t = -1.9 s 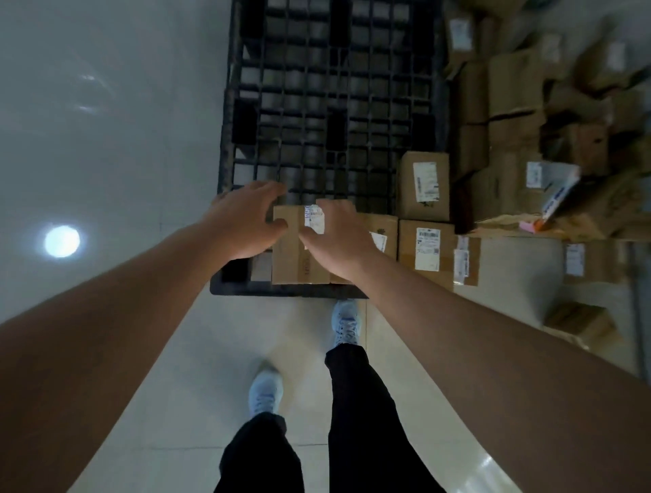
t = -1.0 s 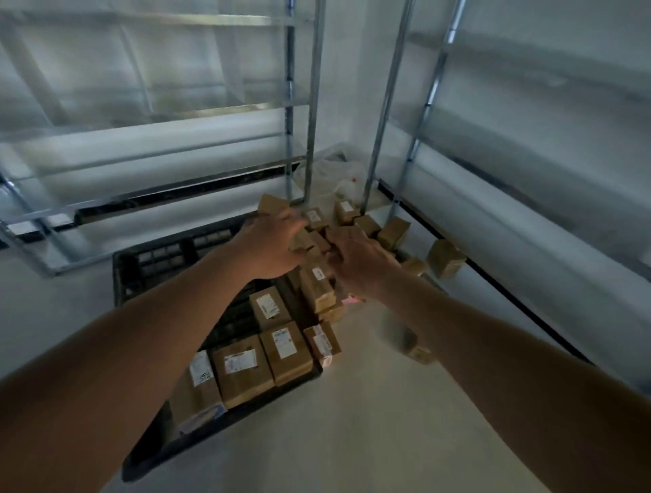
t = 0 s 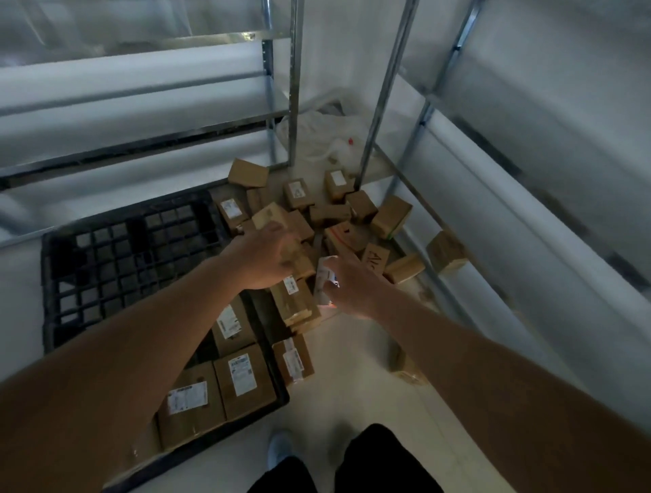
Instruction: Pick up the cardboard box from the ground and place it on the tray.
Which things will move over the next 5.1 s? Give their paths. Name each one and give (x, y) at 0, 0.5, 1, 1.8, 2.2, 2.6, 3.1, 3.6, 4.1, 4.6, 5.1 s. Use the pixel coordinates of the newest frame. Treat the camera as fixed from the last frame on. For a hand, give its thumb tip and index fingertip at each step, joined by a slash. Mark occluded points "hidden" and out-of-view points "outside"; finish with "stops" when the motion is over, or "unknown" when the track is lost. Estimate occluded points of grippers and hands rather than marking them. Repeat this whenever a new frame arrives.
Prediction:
narrow cardboard box with white label: (292, 299) (292, 299) (285, 297) (265, 287) (245, 292) (219, 302) (188, 315) (187, 329) (195, 334) (201, 335) (201, 339)
left hand: (294, 266)/(298, 232) (292, 248)/(282, 229) (301, 281)/(276, 268) (264, 278)/(247, 271) (236, 285)/(229, 283) (208, 303)/(199, 288) (178, 321)/(170, 311) (172, 336)/(168, 330) (184, 343)/(183, 334) (192, 350)/(190, 336) (197, 339)/(188, 326)
right hand: (324, 282)/(319, 262) (313, 249)/(308, 245) (312, 282)/(304, 279) (284, 272)/(283, 276) (245, 276)/(243, 283) (222, 293)/(218, 293) (194, 308)/(190, 304) (193, 327)/(189, 324) (198, 334)/(198, 329) (204, 338)/(206, 330) (207, 330)/(211, 325)

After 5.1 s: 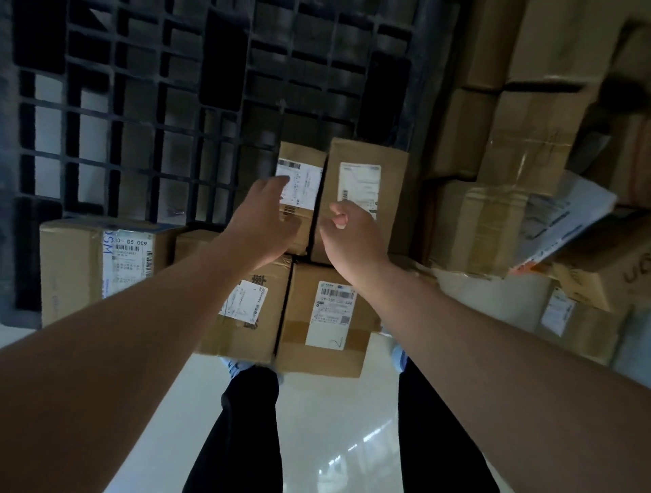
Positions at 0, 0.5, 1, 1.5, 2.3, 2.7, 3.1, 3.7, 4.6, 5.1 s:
taped cardboard box with beige label: (478, 229) (478, 229) (466, 226) (501, 221) hidden hidden hidden hidden (243, 177) (246, 189)
left hand: (292, 220)/(285, 174) (498, 247)/(517, 173) (469, 255)/(492, 197) (513, 250)/(536, 161) unknown
right hand: (323, 216)/(330, 201) (516, 249)/(518, 220) (496, 252)/(510, 211) (564, 226)/(604, 188) unknown

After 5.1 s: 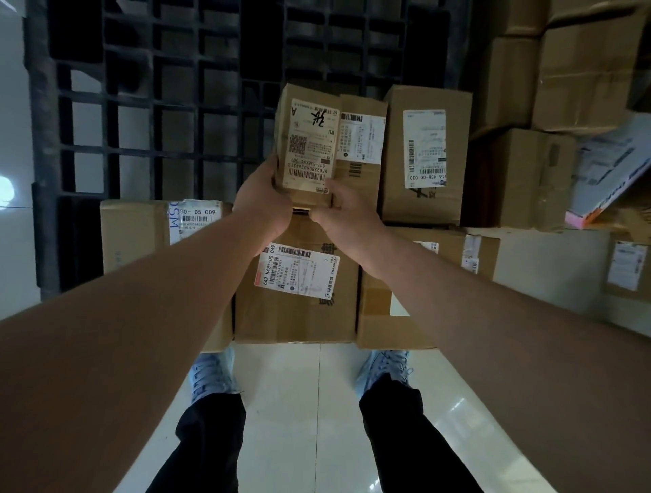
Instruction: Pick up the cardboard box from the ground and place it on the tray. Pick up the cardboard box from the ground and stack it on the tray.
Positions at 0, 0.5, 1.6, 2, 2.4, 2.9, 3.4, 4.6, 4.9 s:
right hand: (315, 213)/(313, 183) (313, 213)/(303, 193) unknown

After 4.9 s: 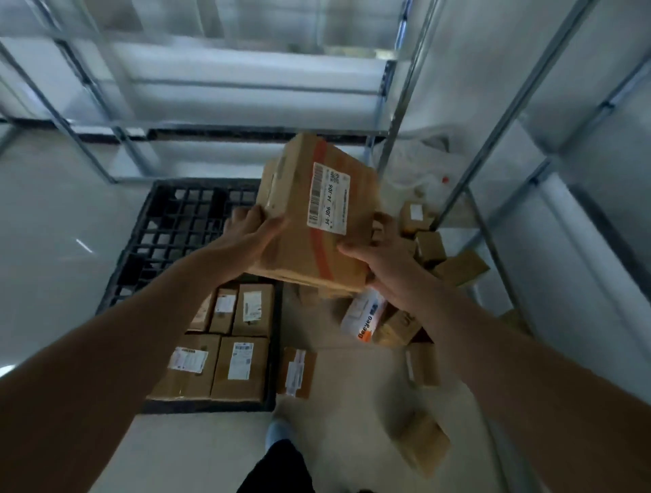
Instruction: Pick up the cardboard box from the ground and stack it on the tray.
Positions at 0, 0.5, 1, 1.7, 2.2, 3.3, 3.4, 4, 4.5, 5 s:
cardboard box with red stripe and print: (315, 213) (259, 235) (15, 349) outside outside (67, 357) (66, 359) (70, 359) (35, 358) (35, 358)
left hand: (287, 214)/(274, 210) (178, 266)/(204, 274) outside outside outside (39, 375)/(51, 360) (40, 377)/(51, 361) (42, 380)/(49, 359) (18, 350)/(28, 327) outside/(3, 335)
right hand: (331, 248)/(359, 215) (317, 289)/(348, 198) (62, 400)/(97, 295) outside outside (62, 371)/(89, 353) (62, 374)/(88, 355) (66, 376)/(91, 357) (29, 359)/(51, 345) outside/(19, 357)

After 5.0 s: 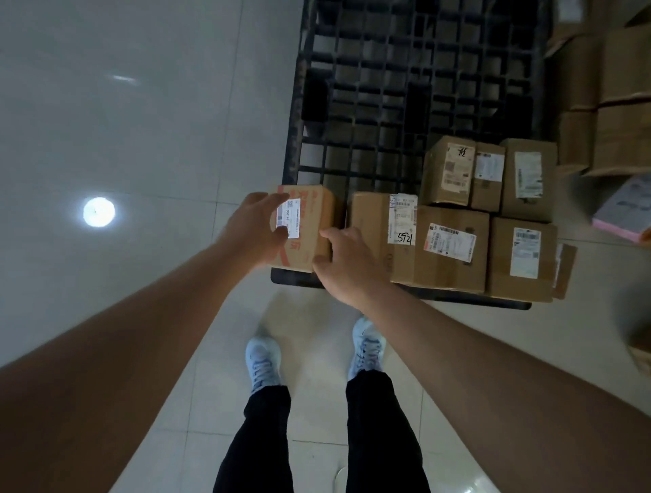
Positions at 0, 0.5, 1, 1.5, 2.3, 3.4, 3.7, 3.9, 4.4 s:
cardboard box with red stripe and print: (302, 227) (300, 228) (317, 228) (312, 232) (304, 232) (307, 235) (300, 236) stops
cardboard box marked OSM with handwritten number: (386, 234) (386, 234) (386, 234) (386, 234) (386, 234) (386, 234) (386, 234) (386, 234) (370, 236)
left hand: (282, 225)/(285, 189) (274, 247)/(276, 218) (292, 253)/(287, 235) (284, 254)/(282, 237) (280, 248)/(275, 238) (299, 250)/(290, 215) (335, 250)/(334, 214) (356, 257)/(362, 225) (356, 261)/(354, 236)
right hand: (314, 253)/(320, 228) (302, 273)/(303, 238) (315, 258)/(328, 232) (306, 264)/(319, 241) (302, 267)/(310, 244) (334, 252)/(341, 233) (368, 252)/(378, 233) (383, 261)/(395, 238) (375, 266)/(388, 236)

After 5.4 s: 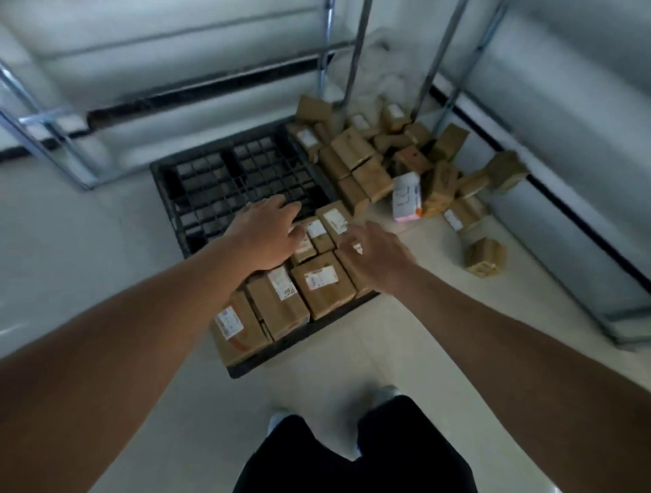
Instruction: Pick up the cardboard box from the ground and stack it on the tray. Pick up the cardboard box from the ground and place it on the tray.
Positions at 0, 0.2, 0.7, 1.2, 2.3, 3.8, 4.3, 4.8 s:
small Centrum cardboard box: (485, 257) (485, 257) (485, 257) (485, 257) (485, 257) (496, 247) (553, 185) (622, 92)
left hand: (306, 223)/(297, 199) (398, 187)/(382, 163) outside outside (563, 199)/(550, 189) (499, 224)/(494, 234) (564, 152)/(562, 163) (629, 58)/(619, 73)
right hand: (339, 238)/(344, 231) (436, 215)/(436, 205) outside outside (579, 213)/(568, 214) (519, 239)/(522, 246) (580, 180)/(578, 184) outside

